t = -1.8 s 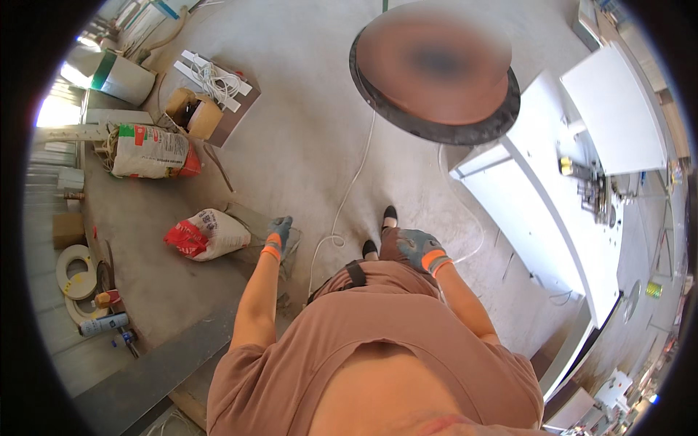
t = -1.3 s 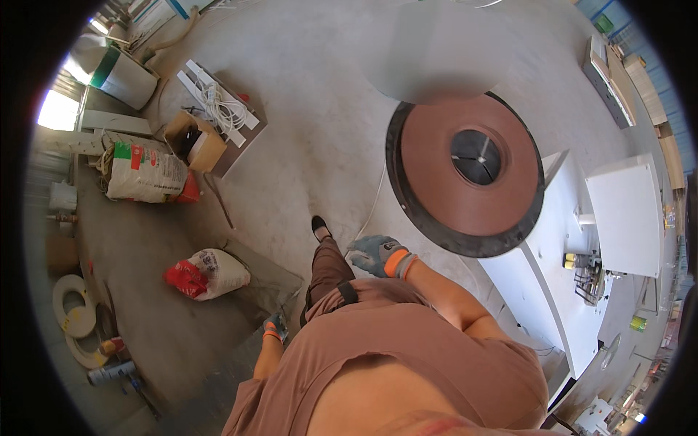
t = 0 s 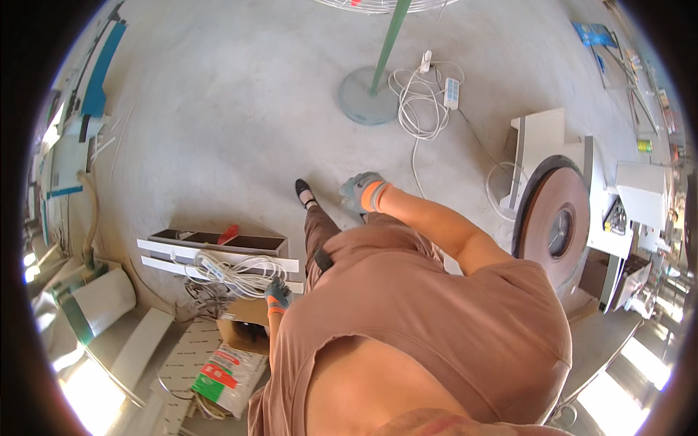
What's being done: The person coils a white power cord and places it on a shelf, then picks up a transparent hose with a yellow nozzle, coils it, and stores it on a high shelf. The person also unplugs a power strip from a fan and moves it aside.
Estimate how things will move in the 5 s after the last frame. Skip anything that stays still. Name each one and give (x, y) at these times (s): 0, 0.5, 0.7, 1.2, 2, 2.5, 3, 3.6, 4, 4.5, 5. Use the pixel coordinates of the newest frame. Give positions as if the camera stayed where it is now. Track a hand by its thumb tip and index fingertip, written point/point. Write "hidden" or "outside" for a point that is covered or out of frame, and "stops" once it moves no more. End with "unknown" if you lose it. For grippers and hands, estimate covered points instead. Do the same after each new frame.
coiled white power cord: (421, 107) (421, 107) (421, 107) (421, 107) (417, 109) (413, 110) (386, 107) (395, 106) (395, 100) (409, 95) (403, 99)
white power strip with blue sockets: (452, 93) (452, 93) (452, 93) (452, 93) (452, 93) (452, 93) (452, 93) (452, 93) (445, 100) (412, 83) (386, 89)
left hand: (276, 275)/(277, 282) (226, 176)/(227, 180) (263, 137)/(262, 140) (320, 128)/(316, 128) (391, 117)/(404, 112) (389, 112)/(390, 113) (354, 108)/(352, 108) (370, 99)/(367, 98) (367, 95)/(369, 94) (382, 80)/(388, 90) (378, 92)/(378, 93)
right hand: (347, 200)/(348, 193) (358, 184)/(363, 186) (377, 181)/(377, 188) (389, 141)/(388, 150) (389, 127)/(392, 126) (386, 129)/(388, 130) (397, 115)/(398, 114) (425, 107)/(431, 115) (436, 98)/(434, 101) (394, 94)/(397, 86) (384, 122)/(383, 124)

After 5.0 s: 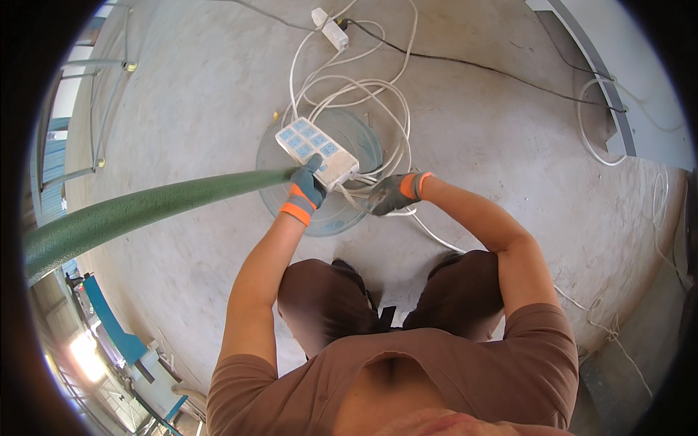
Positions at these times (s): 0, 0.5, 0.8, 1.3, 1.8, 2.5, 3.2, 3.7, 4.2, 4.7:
coiled white power cord: (365, 136) (372, 122) (372, 122) (372, 122) (372, 122) (372, 122) hidden hidden hidden hidden
left hand: (317, 155)/(321, 150) (304, 196)/(306, 204) (330, 247)/(324, 251) (414, 355)/(408, 349) (535, 264)/(499, 253) unknown
right hand: (375, 212)/(378, 206) (436, 253)/(445, 216) (448, 321)/(454, 314) (458, 392)/(456, 387) unknown

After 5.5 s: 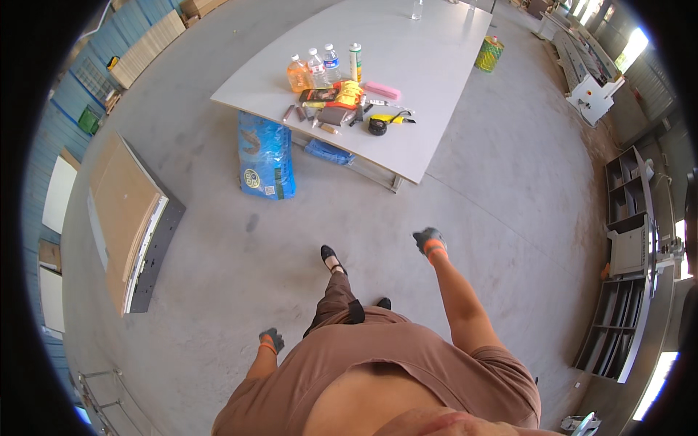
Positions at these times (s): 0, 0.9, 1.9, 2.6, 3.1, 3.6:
left hand: (276, 322)/(278, 325) (241, 208)/(243, 211) (164, 141)/(166, 143) (180, 122)/(178, 123) (200, 103)/(201, 104) (176, 108)/(178, 110)
right hand: (414, 236)/(419, 239) (322, 96)/(331, 102) (248, 97)/(250, 101) (224, 102)/(225, 104) (215, 117)/(213, 119) (229, 80)/(230, 80)

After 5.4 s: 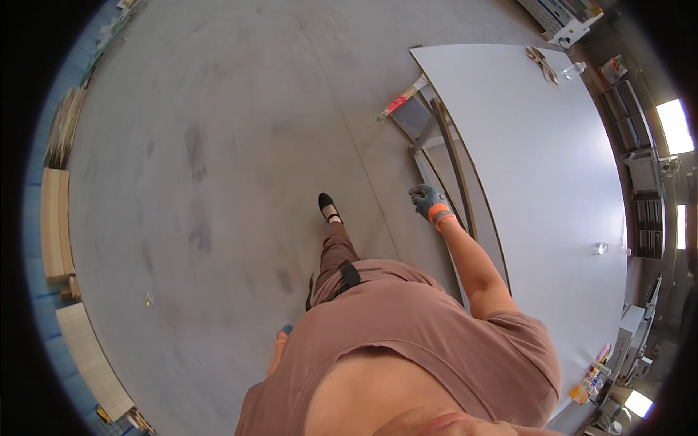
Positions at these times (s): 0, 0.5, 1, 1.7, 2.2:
straw broom with red handle: (404, 97) (404, 97) (404, 97) (410, 95) (409, 37)
left hand: (292, 323)/(294, 325) (267, 107)/(268, 112) (307, 89)/(297, 91) (315, 72)/(313, 67) (323, 71)/(316, 69)
right hand: (415, 195)/(411, 193) (370, 131)/(370, 134) (365, 112)/(364, 115) (381, 116)/(391, 124) (378, 58)/(378, 59)

